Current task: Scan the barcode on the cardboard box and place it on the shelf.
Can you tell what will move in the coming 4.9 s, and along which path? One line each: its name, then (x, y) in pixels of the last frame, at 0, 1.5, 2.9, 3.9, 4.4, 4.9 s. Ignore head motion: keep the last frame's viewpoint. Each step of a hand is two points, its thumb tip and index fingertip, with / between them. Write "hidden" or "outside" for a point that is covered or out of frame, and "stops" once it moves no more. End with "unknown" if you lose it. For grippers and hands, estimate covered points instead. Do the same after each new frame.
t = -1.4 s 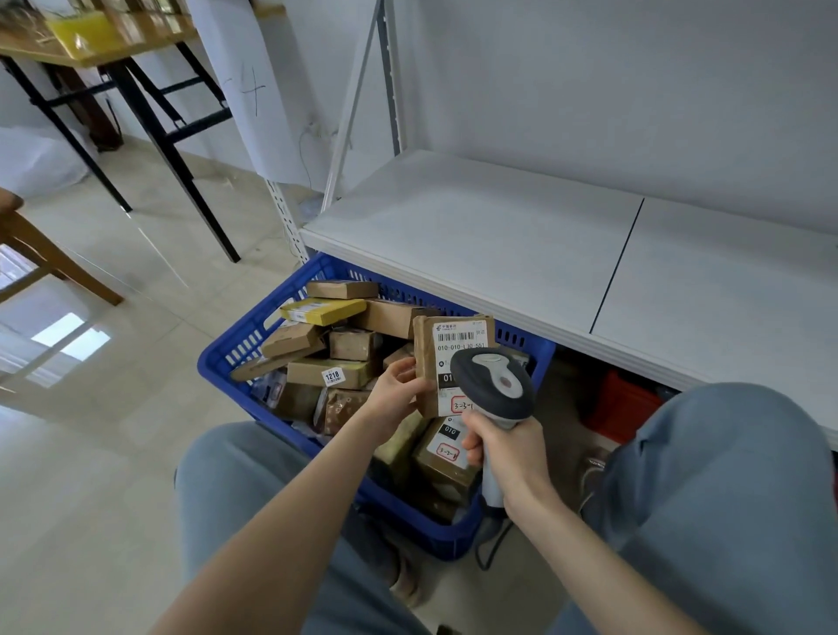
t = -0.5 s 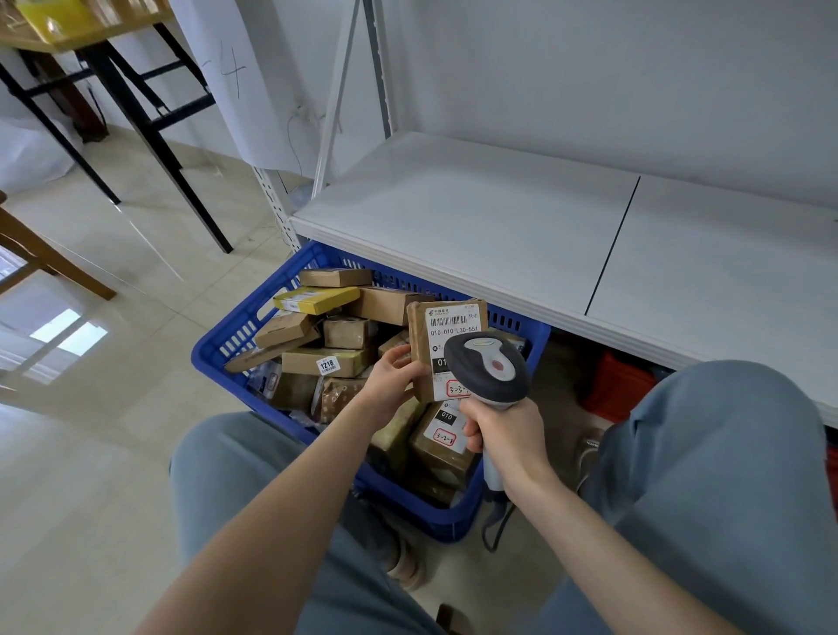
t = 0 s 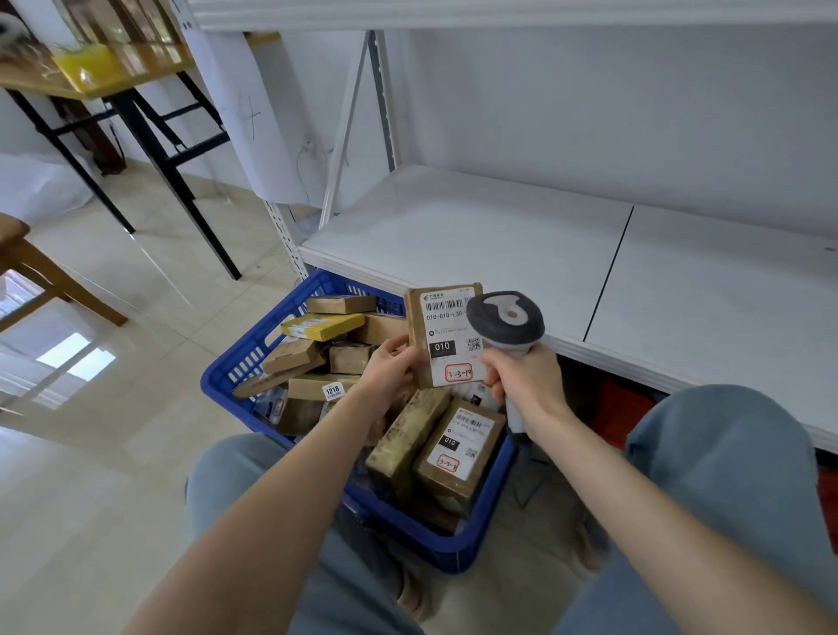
handheld barcode scanner: (507, 330) (434, 60) outside outside outside outside
small cardboard box with red-marked 010 label: (445, 335) (368, 142) outside outside outside outside
left hand: (429, 349)/(417, 340) (326, 123)/(337, 143) outside outside outside outside
right hand: (484, 359)/(483, 363) (422, 99)/(422, 88) outside outside outside outside

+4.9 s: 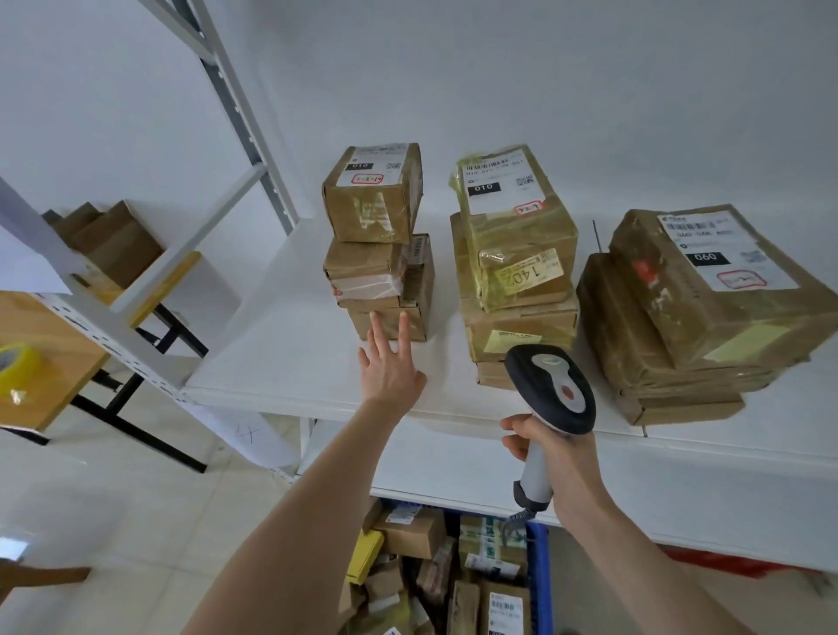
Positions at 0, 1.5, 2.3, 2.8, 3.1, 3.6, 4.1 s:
handheld barcode scanner: (549, 398) (606, 403) (585, 369) (786, 469) outside outside (761, 348)
small cardboard box with red-marked 010 label: (373, 192) (381, 163) stops
small cardboard box with white tape: (368, 270) (375, 236) stops
plain brown cardboard box: (395, 312) (398, 283) stops
yellow-taped box with 140 note: (513, 225) (502, 207) (469, 164) stops
cardboard box with yellow sticky note: (520, 327) (511, 304) (475, 245) stops
small creased cardboard box: (494, 374) (518, 347) (493, 288) (482, 284) stops
cardboard box with 060 label: (723, 284) (723, 284) (723, 284) (723, 284) (723, 284) (694, 249) (630, 213)
wide flat taped cardboard box: (655, 360) (655, 360) (655, 360) (655, 360) (655, 360) (642, 323) (600, 282)
thin plain cardboard box: (683, 407) (683, 407) (683, 407) (683, 407) (683, 407) (671, 370) (618, 323)
left hand: (418, 369)/(398, 311) (511, 386)/(540, 338) (491, 339)/(506, 283) (611, 454)/(615, 380) (725, 487)/(750, 421) (688, 420)/(683, 361) (628, 363)/(623, 314)
right hand: (511, 427)/(511, 424) (560, 427)/(560, 425) (546, 394)/(544, 394) (708, 468)/(719, 465) (821, 449)/(828, 453) (776, 396)/(779, 400) (714, 363)/(715, 365)

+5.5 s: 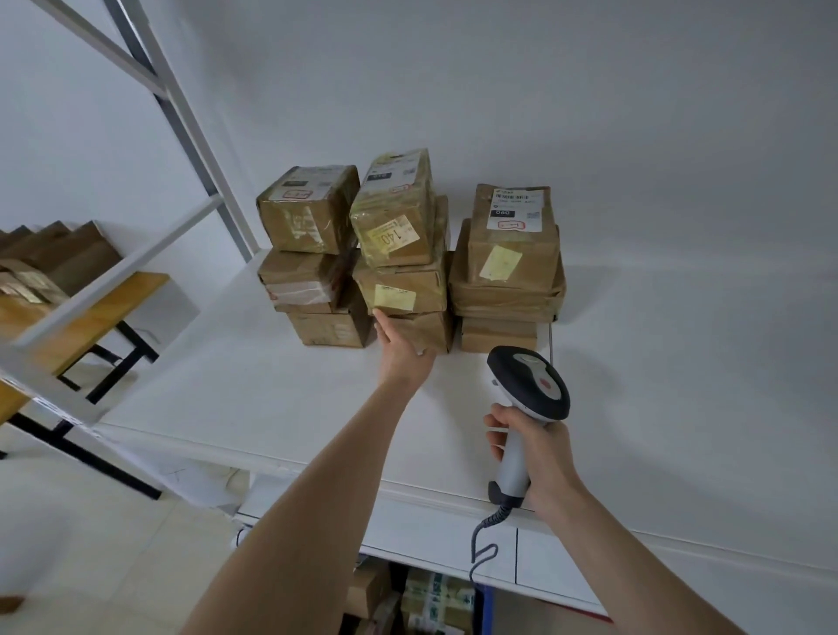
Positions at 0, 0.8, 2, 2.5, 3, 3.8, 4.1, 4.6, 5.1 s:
handheld barcode scanner: (526, 394) (461, 391) (447, 394) (451, 402) (448, 447) (361, 599) (391, 605) (400, 601) (407, 602)
small cardboard box with white tape: (304, 278) (305, 277) (321, 268) (324, 269) (324, 269) (324, 269) hidden hidden hidden
plain brown cardboard box: (330, 325) (341, 324) (348, 314) stops
oblong cardboard box with barcode label: (350, 583) (350, 583) (350, 583) (350, 583) (350, 583) (350, 583) (350, 583) (350, 583) (357, 599)
left hand: (430, 348)/(375, 307) (328, 329)/(279, 314) (342, 313)/(309, 294) (343, 317)/(310, 303) (351, 372)/(321, 347) (280, 611)/(269, 580) outside/(306, 631) (362, 589)/(347, 613) (356, 595)/(355, 607)
right hand: (490, 413)/(491, 415) (428, 412)/(428, 415) (414, 415)/(415, 418) (417, 424)/(418, 429) (417, 479)/(419, 486) outside outside (387, 620)/(390, 627) (394, 617)/(395, 621)

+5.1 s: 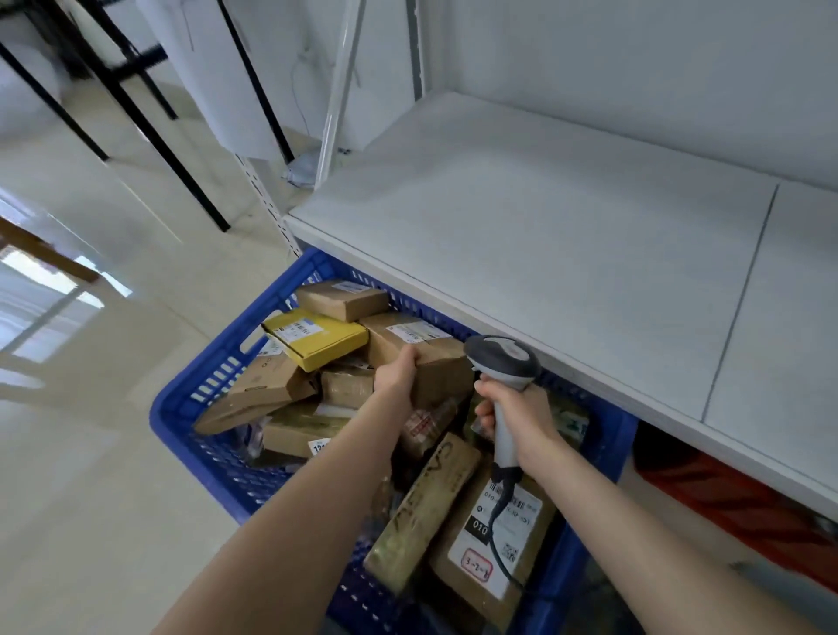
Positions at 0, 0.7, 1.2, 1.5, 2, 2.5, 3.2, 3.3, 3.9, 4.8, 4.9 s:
handheld barcode scanner: (503, 372) (603, 444) (535, 374) (540, 387) (609, 428) (567, 535) (550, 592) (551, 588) (627, 480) hidden hidden
oblong cardboard box with barcode label: (419, 354) (425, 472) (417, 403) (420, 420) (458, 424) (461, 416) (475, 424) (474, 421) (456, 344) hidden hidden
left hand: (420, 347)/(412, 367) (374, 482)/(374, 465) (368, 358)/(353, 339) (355, 373)/(347, 359) (376, 386)/(375, 349) (381, 422)/(370, 378) (394, 432)/(384, 386) (394, 428)/(382, 385) (352, 358)/(347, 320) unknown
right hand: (475, 384)/(475, 388) (548, 470)/(561, 455) (487, 388)/(499, 381) (486, 406)/(503, 393) (550, 443)/(563, 430) (514, 553)/(515, 565) (500, 623)/outside (501, 621)/outside (553, 515)/(562, 540) unknown

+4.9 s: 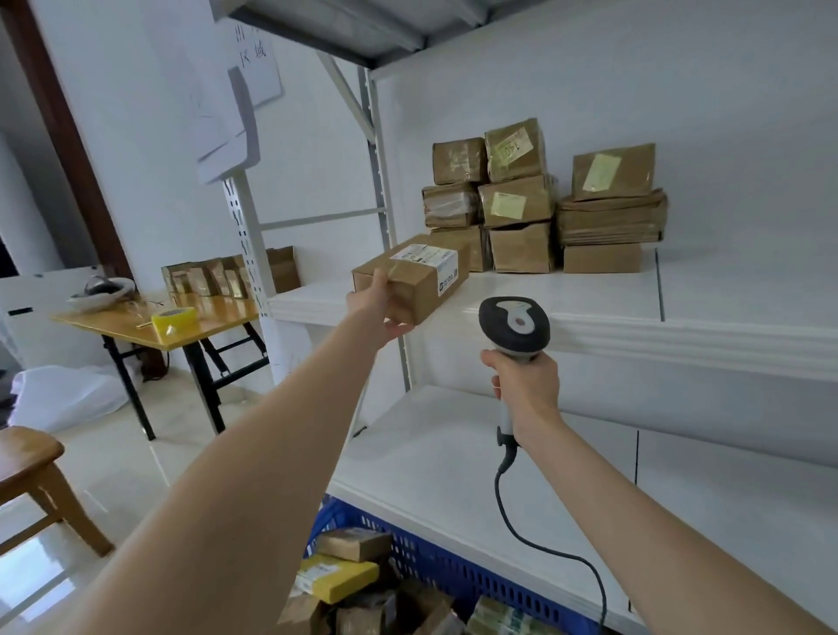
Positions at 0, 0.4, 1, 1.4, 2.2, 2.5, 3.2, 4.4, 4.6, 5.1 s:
handheld barcode scanner: (513, 335) (508, 355) (475, 466) (473, 562) (513, 629) (528, 608) (523, 590) (531, 604) (531, 602) outside
flat yellow-taped box with 010 label: outside outside outside outside outside (438, 610) (453, 610) (465, 600) (469, 610) (461, 606)
left hand: (394, 273)/(388, 289) (431, 297)/(412, 257) (417, 426)/(400, 390) (413, 611)/(392, 574) outside (424, 602)/(415, 587) (395, 610)/(415, 560) (424, 626)/(430, 599) (435, 620)/(434, 597) (431, 633)/(431, 616)
right hand: (482, 356)/(496, 358) (479, 376)/(490, 376) (450, 481)/(457, 485) (448, 572)/(454, 589) outside (499, 609)/(505, 627) (492, 581)/(503, 604) (496, 630)/(505, 620) (497, 625)/(505, 618) outside

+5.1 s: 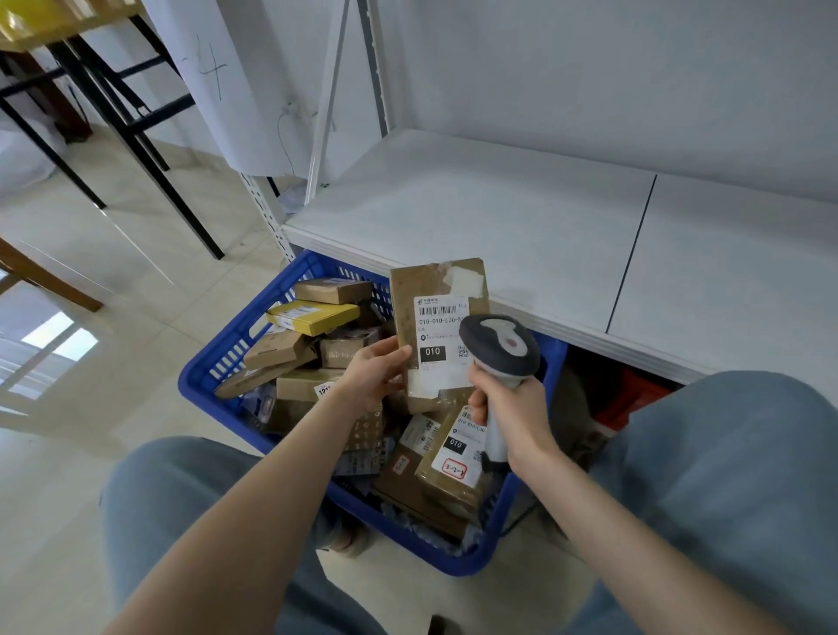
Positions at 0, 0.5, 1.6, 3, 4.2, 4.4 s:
handheld barcode scanner: (499, 356) (481, 385) (479, 382) outside outside outside
flat yellow-taped box with 010 label: (441, 331) (440, 334) (438, 328) outside outside outside
left hand: (410, 352)/(411, 340) (413, 361)/(412, 348) (409, 354)/(411, 340) outside outside outside
right hand: (468, 374)/(469, 383) (455, 419)/(458, 434) (458, 417)/(462, 433) outside outside outside

